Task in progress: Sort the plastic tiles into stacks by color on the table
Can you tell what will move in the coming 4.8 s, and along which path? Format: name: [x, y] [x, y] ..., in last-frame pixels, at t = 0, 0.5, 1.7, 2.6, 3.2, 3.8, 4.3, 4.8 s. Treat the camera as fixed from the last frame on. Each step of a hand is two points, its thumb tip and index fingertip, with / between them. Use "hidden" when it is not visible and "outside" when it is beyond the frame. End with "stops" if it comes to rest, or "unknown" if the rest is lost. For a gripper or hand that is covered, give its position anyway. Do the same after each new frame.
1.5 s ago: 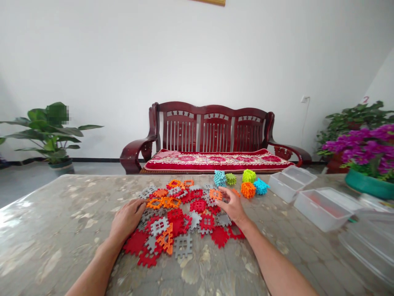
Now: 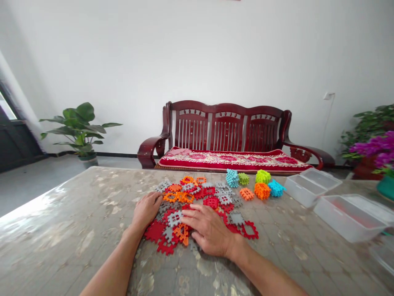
orange open-frame tile: [185, 197] [185, 197] [204, 194] [224, 200] [225, 198] [225, 197] [259, 183] [263, 187]
right hand: [194, 235]/[179, 220] [194, 204]/[187, 198] [211, 192]/[202, 191] [231, 208]/[225, 193] [228, 203]/[227, 191] [226, 203]/[226, 189] [256, 186]/[259, 177] [262, 187]/[265, 182]

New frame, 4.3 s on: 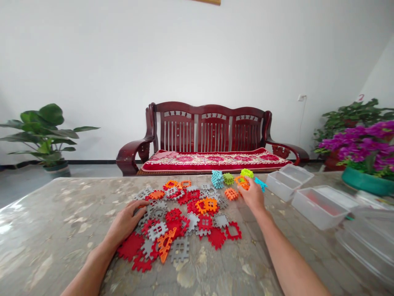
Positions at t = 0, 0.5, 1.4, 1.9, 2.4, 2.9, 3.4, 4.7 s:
orange window tile: [211, 203] [211, 203] [210, 200] [217, 195] [216, 194] [215, 195] [215, 192] [231, 193]
right hand: [239, 186]/[242, 177] [245, 186]/[248, 181] [213, 203]/[209, 201] [219, 198]/[219, 189] [218, 199]/[218, 191] [216, 198]/[218, 190] [217, 195]/[219, 184] [211, 210]/[201, 198]

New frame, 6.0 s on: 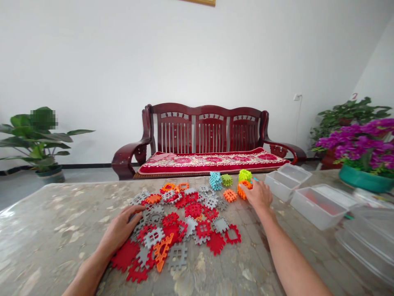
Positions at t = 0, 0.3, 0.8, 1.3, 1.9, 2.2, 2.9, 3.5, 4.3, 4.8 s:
orange arch tile: [168, 187] [168, 187] [168, 187] [168, 187] [168, 187] [168, 187] [168, 187] [168, 187] [171, 199] [201, 202]
left hand: [142, 213]/[145, 209] [143, 213]/[145, 209] [142, 213]/[145, 209] [142, 213]/[145, 209] [143, 213]/[145, 209] [143, 213]/[145, 209] [142, 212]/[146, 209] [140, 211]/[142, 200] [143, 210]/[150, 210] [141, 209]/[147, 208]
right hand: [242, 184]/[251, 181] [241, 186]/[251, 180] [240, 191]/[255, 178] [242, 191]/[255, 179] [242, 194]/[254, 181] [242, 193]/[254, 181] [250, 192]/[252, 182] [170, 189]/[172, 179] [173, 201]/[166, 202] [206, 204]/[202, 195]

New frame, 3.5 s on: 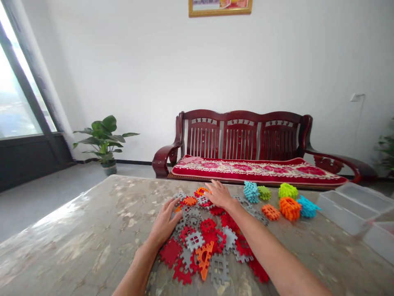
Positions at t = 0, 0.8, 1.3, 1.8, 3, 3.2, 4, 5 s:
orange arch tile: [202, 192] [207, 204] [237, 212] [237, 213] [232, 211] [233, 211] [239, 210] [290, 198]
left hand: [180, 210]/[180, 199] [183, 210]/[188, 211] [181, 209]/[185, 208] stops
right hand: [205, 193]/[206, 183] [209, 206]/[202, 206] [243, 215]/[238, 205] [238, 219]/[236, 204] [235, 217]/[232, 205] [240, 212]/[232, 204] [243, 218]/[239, 204] [294, 203]/[296, 190]

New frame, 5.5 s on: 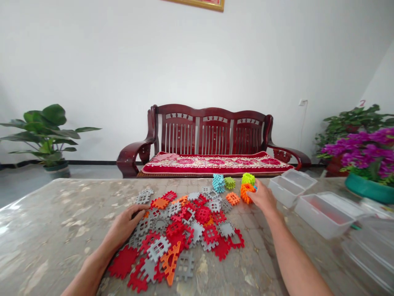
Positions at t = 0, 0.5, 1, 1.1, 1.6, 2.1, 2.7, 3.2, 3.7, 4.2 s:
orange square tile: [160, 203] [160, 203] [160, 203] [160, 203] [160, 203] [160, 203] [213, 186] [233, 196] stops
left hand: [145, 210]/[149, 208] [145, 211]/[149, 208] [145, 211]/[149, 208] [145, 211]/[149, 208] [146, 212]/[151, 209] [145, 214]/[152, 211] [146, 212]/[151, 210] [146, 212]/[151, 211] [150, 216]/[152, 213] [146, 223]/[149, 215]
right hand: [249, 191]/[253, 180] [249, 192]/[254, 180] [247, 193]/[253, 180] [247, 193]/[253, 181] [201, 197]/[196, 191] [159, 211]/[162, 203] [211, 191]/[213, 182] [233, 199]/[235, 196] [204, 207]/[199, 202] [184, 204]/[177, 202]

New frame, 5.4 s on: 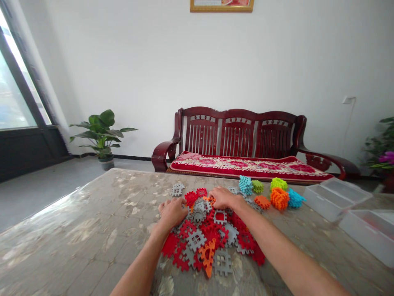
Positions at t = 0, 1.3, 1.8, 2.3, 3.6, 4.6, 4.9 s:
orange cutout tile: [210, 200] [233, 218] [230, 211] [230, 212] [234, 213] [230, 213] [230, 213]
small solid orange tile: [187, 209] hidden hidden hidden [220, 217] [209, 206] [209, 206]
orange triangular tile: [207, 255] [207, 255] [207, 255] [207, 255] [209, 255] [186, 226] hidden
right hand: [216, 205]/[212, 204] [233, 222]/[225, 215] [233, 220]/[226, 218] [234, 219]/[226, 219] [242, 214]/[235, 207] [246, 214]/[239, 208] [247, 209]/[241, 202]

